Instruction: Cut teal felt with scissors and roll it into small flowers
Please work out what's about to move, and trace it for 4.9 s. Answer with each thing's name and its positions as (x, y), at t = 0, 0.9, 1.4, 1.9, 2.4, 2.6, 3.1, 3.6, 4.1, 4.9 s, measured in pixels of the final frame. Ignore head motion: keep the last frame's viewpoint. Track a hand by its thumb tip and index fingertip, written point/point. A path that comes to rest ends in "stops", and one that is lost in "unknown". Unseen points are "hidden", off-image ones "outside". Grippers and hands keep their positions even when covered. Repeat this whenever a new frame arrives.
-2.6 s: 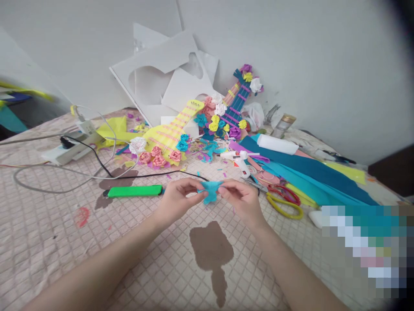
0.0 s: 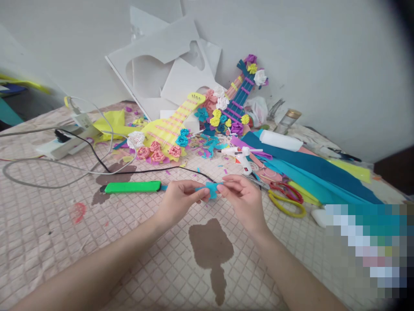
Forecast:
left hand: (210, 191)/(210, 197) (210, 191)/(210, 197) (210, 193)/(209, 198) (212, 195)/(209, 200) (208, 189)/(208, 194) (209, 190)/(208, 193) (207, 188)/(207, 193) (204, 183)/(205, 190) (208, 188)/(207, 197) (204, 183)/(205, 191)
right hand: (219, 186)/(223, 180) (216, 188)/(222, 177) (214, 191)/(219, 176) (213, 191)/(217, 180) (221, 185)/(227, 174) stops

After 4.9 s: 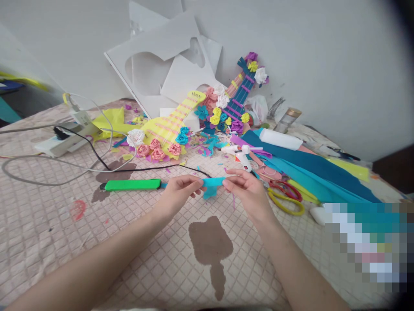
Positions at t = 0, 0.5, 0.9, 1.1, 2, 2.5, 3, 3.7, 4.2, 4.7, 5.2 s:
small teal felt piece: (213, 182) (210, 190) (212, 189) (210, 186) (207, 208) (201, 211) stops
left hand: (204, 180)/(205, 188) (212, 189)/(212, 198) (215, 195)/(212, 197) (213, 192)/(211, 192) (206, 196)/(206, 202) (199, 201)/(193, 212) (194, 202)/(199, 201) (196, 206)/(201, 205) (196, 206)/(204, 200) (197, 206)/(202, 204) (197, 207)/(203, 199)
right hand: (224, 181)/(227, 173) (220, 190)/(220, 180) (223, 184)/(225, 179) (219, 185)/(221, 192) (209, 196)/(212, 203) (204, 204)/(206, 212) (201, 204)/(205, 206) (205, 202)/(204, 205) (207, 203)/(203, 207) (207, 204)/(202, 208) (207, 206)/(203, 213)

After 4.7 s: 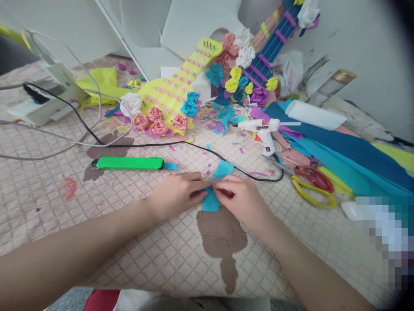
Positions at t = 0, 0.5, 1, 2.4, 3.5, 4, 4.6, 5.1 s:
left hand: (207, 192)/(211, 189) (206, 193)/(214, 184) (208, 194)/(210, 190) (205, 192)/(208, 181) (204, 188)/(204, 188) (203, 188)/(200, 191) (202, 188)/(205, 191) (203, 189)/(207, 192)
right hand: (217, 190)/(212, 194) (217, 192)/(213, 200) (217, 192)/(215, 204) (222, 195)/(217, 204) (215, 191)/(215, 195) (212, 190)/(213, 193) (214, 190)/(210, 192) (215, 190)/(209, 187)

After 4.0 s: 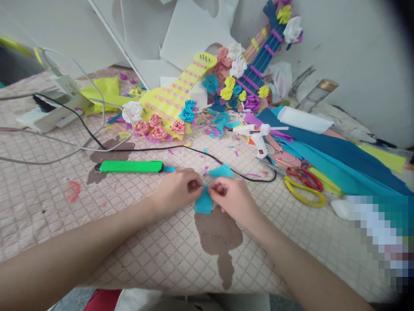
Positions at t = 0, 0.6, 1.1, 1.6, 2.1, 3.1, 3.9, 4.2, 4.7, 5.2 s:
left hand: (200, 188)/(198, 191) (199, 189)/(202, 192) (201, 189)/(204, 192) (200, 188)/(203, 193) (201, 190)/(205, 195) (201, 193)/(209, 192) (199, 197)/(200, 198) (199, 198)/(198, 200) (199, 194)/(199, 196) (199, 193)/(198, 197)
right hand: (209, 190)/(210, 194) (211, 191)/(207, 193) (212, 190)/(206, 188) (211, 190)/(201, 189) (211, 190)/(202, 188) (211, 191)/(203, 192) (211, 192)/(204, 193) (212, 193)/(205, 194) (210, 185)/(207, 189) (206, 187)/(204, 187)

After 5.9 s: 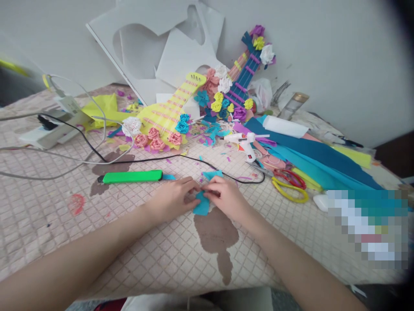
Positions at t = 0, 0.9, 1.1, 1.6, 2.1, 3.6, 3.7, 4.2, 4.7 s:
small teal felt piece: (202, 205) (201, 206) (202, 206) (202, 204) (202, 204) (201, 204) (201, 203) (201, 204) (201, 184)
left hand: (196, 199)/(199, 193) (199, 200)/(199, 201) (199, 200)/(200, 201) (197, 200)/(201, 191) (198, 200)/(203, 196) (198, 192)/(200, 191) (198, 192)/(200, 192) (198, 193)/(201, 192) (202, 189)/(197, 196)
right hand: (205, 194)/(199, 192) (205, 195)/(200, 200) (206, 195)/(200, 196) (207, 195)/(200, 187) (208, 195)/(202, 192) (207, 194)/(201, 193) (207, 195)/(202, 193) (205, 191)/(204, 193) (212, 180)/(213, 184)

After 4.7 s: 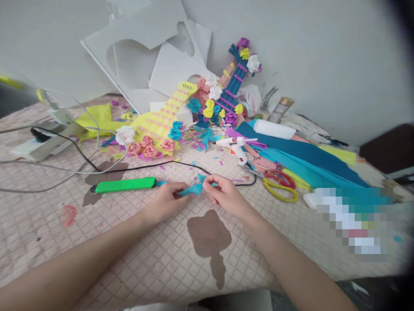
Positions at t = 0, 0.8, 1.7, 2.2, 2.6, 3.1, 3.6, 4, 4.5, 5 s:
small teal felt piece: (192, 189) (194, 207) (197, 208) stops
left hand: (194, 194)/(189, 201) (190, 205)/(185, 211) (191, 199)/(194, 196) (192, 201)/(197, 199) (192, 202)/(198, 202) (191, 202)/(197, 202) (191, 202)/(198, 200) (191, 202)/(196, 204) (191, 202)/(197, 199) (191, 204)/(195, 203)
right hand: (203, 185)/(204, 188) (197, 202)/(197, 205) (200, 200)/(200, 202) (201, 201)/(198, 203) (200, 201)/(197, 205) (201, 202)/(195, 207) (203, 202)/(197, 208) (204, 201)/(198, 207) (203, 201)/(197, 208) (202, 206)/(200, 210)

